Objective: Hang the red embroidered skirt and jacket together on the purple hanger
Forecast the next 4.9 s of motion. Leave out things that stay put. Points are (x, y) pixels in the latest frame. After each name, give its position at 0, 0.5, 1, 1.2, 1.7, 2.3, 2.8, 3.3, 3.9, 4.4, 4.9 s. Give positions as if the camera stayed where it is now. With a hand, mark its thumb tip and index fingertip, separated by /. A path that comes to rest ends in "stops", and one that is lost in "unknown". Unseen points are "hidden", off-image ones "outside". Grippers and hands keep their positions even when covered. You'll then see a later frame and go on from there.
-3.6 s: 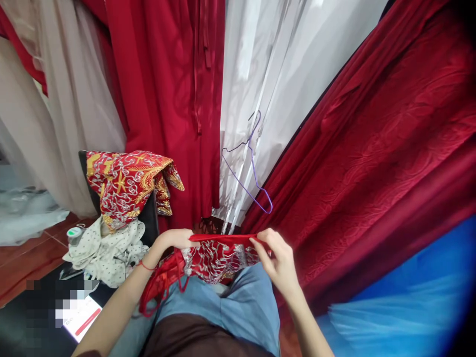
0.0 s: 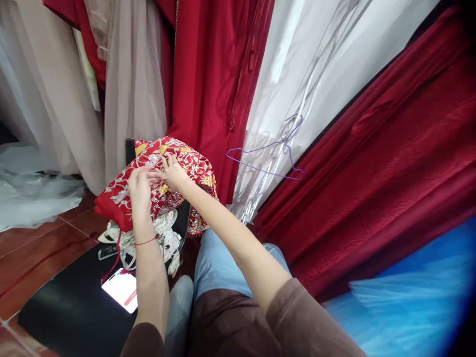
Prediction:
red embroidered skirt: (164, 181) (162, 175) (138, 163) (151, 162) (217, 199) (245, 233) (242, 223) (264, 230) (296, 209) (264, 208) (259, 193)
left hand: (147, 171)/(152, 168) (174, 190)/(164, 199) (90, 167)/(100, 154) (111, 167)/(114, 157) (181, 173)/(175, 166) (226, 185)/(216, 195) (212, 176)/(205, 193) (229, 186)/(225, 192) (260, 169)/(251, 163) (240, 172)/(234, 167) (243, 155)/(236, 153)
right hand: (168, 184)/(159, 167) (156, 172)/(159, 168) (157, 154)/(157, 159) (187, 144)/(178, 139) unknown

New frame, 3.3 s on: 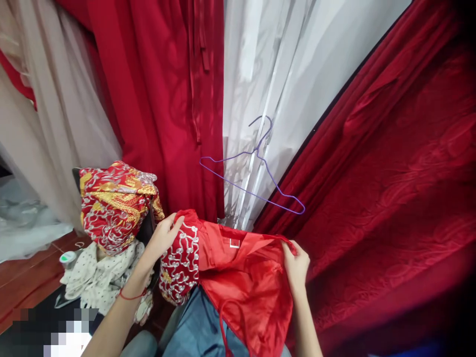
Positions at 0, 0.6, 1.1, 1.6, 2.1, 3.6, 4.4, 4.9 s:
red embroidered skirt: (231, 273) (266, 247) (240, 234) (235, 214) (237, 218) (239, 225) (245, 222) (252, 219)
purple wire hanger: (253, 173) (253, 173) (253, 173) (253, 173) (253, 173) (253, 173) (269, 173) (260, 179)
left hand: (184, 217)/(183, 222) (224, 190)/(212, 184) (211, 190)/(206, 185) (212, 170)/(207, 169) (194, 178)/(196, 176) (203, 174)/(198, 177) (234, 177)/(233, 169) (222, 174)/(222, 170)
right hand: (283, 241)/(281, 244) (333, 220)/(334, 215) (282, 207)/(287, 216) (280, 191)/(281, 193) (297, 200)/(295, 197) (297, 205)/(296, 202) (302, 203)/(301, 200) (324, 200)/(321, 197)

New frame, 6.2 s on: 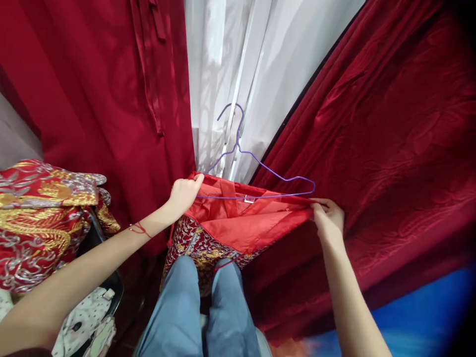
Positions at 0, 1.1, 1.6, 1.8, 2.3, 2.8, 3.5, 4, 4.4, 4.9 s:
red embroidered skirt: (231, 226) (222, 216) (214, 217) (216, 219) (219, 219) (217, 216) (221, 214) (218, 215) (223, 217) (225, 209)
purple wire hanger: (242, 172) (231, 173) (227, 170) (228, 170) (227, 171) (229, 164) (230, 161) (234, 161) stops
left hand: (194, 184)/(196, 180) (179, 174)/(178, 172) (165, 164)/(165, 160) (176, 172)/(169, 175) (170, 163)/(166, 169) (171, 170)/(169, 169) (167, 169)/(172, 173) (166, 196)/(157, 189) (181, 217)/(169, 208) (179, 229)/(177, 221)
right hand: (310, 203)/(311, 200) (278, 180)/(266, 177) (252, 195)/(253, 174) (265, 185)/(260, 176) (248, 190)/(241, 184) (188, 182)/(183, 182) (176, 189)/(177, 190) (187, 130)/(186, 134) (191, 147)/(189, 141) (185, 232)/(189, 232)

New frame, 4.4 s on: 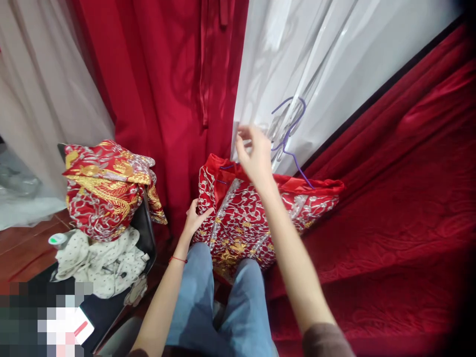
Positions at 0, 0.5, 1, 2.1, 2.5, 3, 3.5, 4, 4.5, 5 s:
red embroidered skirt: (253, 216) (258, 209) (257, 208) (257, 210) (257, 208) (257, 207) (253, 213) (254, 212) stops
left hand: (212, 208)/(202, 197) (210, 219)/(208, 211) (210, 231)/(200, 224) (219, 231)/(220, 234) (219, 226)/(220, 230) (217, 226)/(215, 228) (212, 164)/(210, 171) (211, 164)/(211, 168) (209, 166)/(208, 175) (208, 180)/(207, 173)
right hand: (237, 141)/(235, 135) (215, 223)/(218, 224) (219, 227)/(220, 233) (223, 215)/(222, 218) (226, 194)/(225, 198) (225, 195)/(223, 200) (318, 189)/(319, 187) (318, 189)/(315, 189) (222, 197)/(226, 200) (223, 195)/(225, 196)

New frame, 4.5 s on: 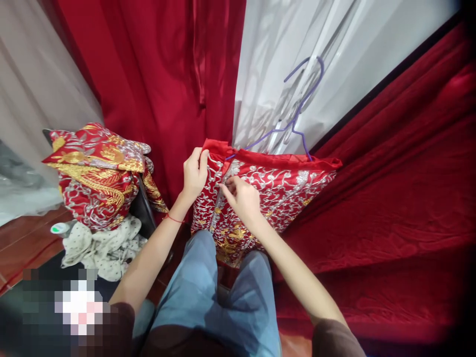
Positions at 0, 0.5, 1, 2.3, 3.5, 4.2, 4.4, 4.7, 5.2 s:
left hand: (206, 150)/(207, 160) (206, 166)/(205, 159) (217, 186)/(217, 188) (216, 200)/(214, 208) (215, 218)/(218, 219) unknown
right hand: (223, 184)/(227, 187) (224, 182)/(226, 184) (222, 187)/(223, 192) (223, 153)/(221, 158) (232, 260)/(226, 241) (219, 260)/(214, 258) (234, 250)/(229, 255) (230, 229)/(228, 226) (235, 229)/(233, 229)

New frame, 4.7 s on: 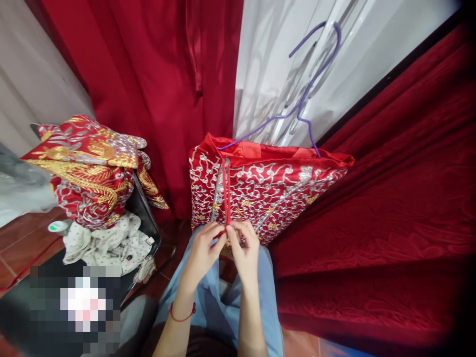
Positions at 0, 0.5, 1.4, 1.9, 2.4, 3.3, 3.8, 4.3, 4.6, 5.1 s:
red embroidered skirt: (260, 188) (260, 188) (261, 189) (261, 189) (260, 189) (261, 192) (260, 193) (254, 200) stops
left hand: (227, 232)/(232, 235) (224, 230)/(225, 227) (229, 214)/(227, 209) (218, 213)/(214, 205) (215, 213)/(202, 201) (192, 204)/(194, 199) (222, 209)/(219, 214) (165, 173)/(168, 177) (207, 170)/(205, 163) (217, 151)/(216, 155)
right hand: (230, 228)/(228, 224) (235, 227)/(233, 228) (226, 226)/(225, 224) (228, 221)/(226, 227) (222, 226)/(222, 231) (236, 213)/(235, 207) (225, 212)/(222, 213) (285, 177)/(283, 178) (244, 175)/(245, 170) (241, 152)/(235, 154)

